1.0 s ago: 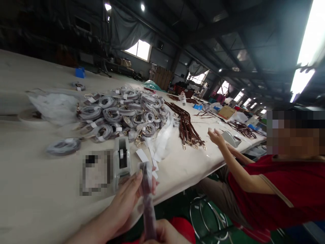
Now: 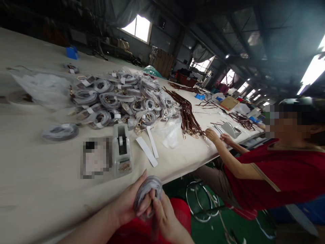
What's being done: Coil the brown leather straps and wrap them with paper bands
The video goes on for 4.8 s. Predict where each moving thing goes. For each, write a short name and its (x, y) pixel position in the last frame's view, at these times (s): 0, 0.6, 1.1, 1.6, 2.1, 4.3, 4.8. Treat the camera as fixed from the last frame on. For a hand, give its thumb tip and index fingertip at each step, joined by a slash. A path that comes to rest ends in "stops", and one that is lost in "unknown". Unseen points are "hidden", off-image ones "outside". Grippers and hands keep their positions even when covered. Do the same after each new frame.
strap in translucent plastic sleeve: (148, 195) (155, 206) (148, 197) (150, 222) (148, 217) hidden (147, 221)
white paper band: (153, 144) (153, 144) (153, 144) (153, 144) (153, 144) (150, 148) (165, 148)
left hand: (147, 171)/(151, 201) (153, 193)/(158, 193) (149, 182)/(149, 179) (158, 210)/(159, 199) (150, 195)/(155, 193) unknown
right hand: (156, 199)/(148, 190) (157, 202)/(157, 205) (148, 208)/(148, 194) (152, 229)/(154, 213) (150, 215)/(148, 218) (161, 155)/(158, 155) (173, 161)/(169, 156)

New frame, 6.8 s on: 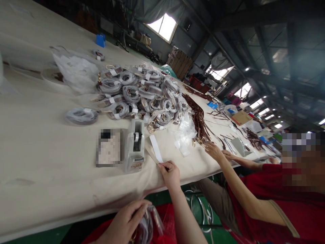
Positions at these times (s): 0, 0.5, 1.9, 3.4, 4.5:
strap in translucent plastic sleeve: (147, 225) (145, 230) (143, 243) outside outside
white paper band: (154, 157) (172, 147) hidden (159, 215) (155, 223)
left hand: (147, 205)/(152, 205) (146, 208)/(151, 207) (152, 209)/(156, 213) (153, 224)/(152, 222) (150, 236)/(154, 221)
right hand: (162, 165)/(160, 166) (176, 160)/(173, 157) (149, 234)/(153, 233) (158, 220)/(159, 234) (152, 230)/(156, 230)

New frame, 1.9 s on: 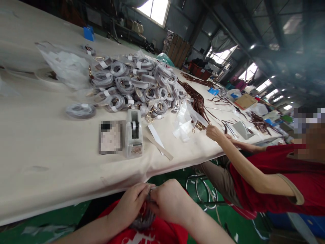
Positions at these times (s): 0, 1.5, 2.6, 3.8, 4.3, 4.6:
strap in translucent plastic sleeve: (146, 211) (152, 218) (153, 216) (145, 217) (149, 218) (140, 215)
white paper band: hidden (158, 189) (155, 195) (148, 194) (150, 199) (145, 196)
left hand: (152, 185)/(157, 189) (153, 197)/(153, 195) (152, 205)/(154, 194) (148, 202)/(153, 199) (151, 203)/(157, 198) (144, 198)/(153, 189)
right hand: (151, 204)/(155, 204) (157, 193)/(159, 204) (153, 201)/(157, 201) (152, 193)/(153, 198) (153, 194)/(152, 197) (146, 215)/(143, 221)

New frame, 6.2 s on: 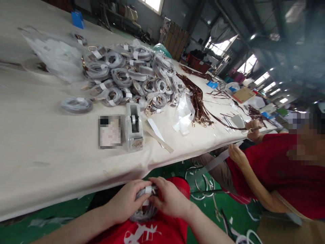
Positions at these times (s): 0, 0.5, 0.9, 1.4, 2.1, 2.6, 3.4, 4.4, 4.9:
strap in translucent plastic sleeve: (145, 204) (148, 204) (152, 200) (147, 190) (152, 205) (158, 208) (152, 194) (145, 175) (142, 175)
white paper band: (148, 190) (151, 193) (153, 194) (152, 196) (152, 200) (152, 203) (158, 193) (148, 182) (148, 184)
left hand: (149, 194)/(156, 185) (147, 197)/(156, 190) (145, 191)/(155, 189) (148, 201)/(155, 200) (151, 210)/(156, 211) (145, 199)/(154, 192) (154, 199)/(154, 194) (142, 186)/(149, 186) unknown
right hand: (154, 199)/(149, 180) (157, 204)/(152, 180) (161, 202)/(153, 178) (160, 192)/(153, 184) (155, 199)/(150, 202) (157, 193)/(155, 198) (159, 186)/(158, 190) (155, 165)/(151, 158) (136, 137)/(138, 140)

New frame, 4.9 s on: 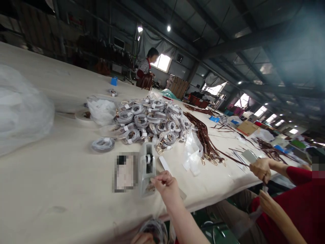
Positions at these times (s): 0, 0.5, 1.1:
strap in translucent plastic sleeve: (158, 233) (156, 234) (162, 239)
right hand: (152, 180)/(153, 183) (164, 197)/(165, 203) outside

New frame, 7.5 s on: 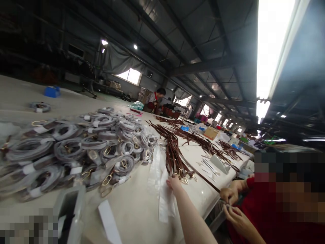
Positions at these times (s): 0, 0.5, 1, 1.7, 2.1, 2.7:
brown leather strap: (170, 166) (199, 181) (161, 233) outside outside outside
right hand: (168, 172)/(168, 172) (210, 201)/(206, 202) outside outside outside outside

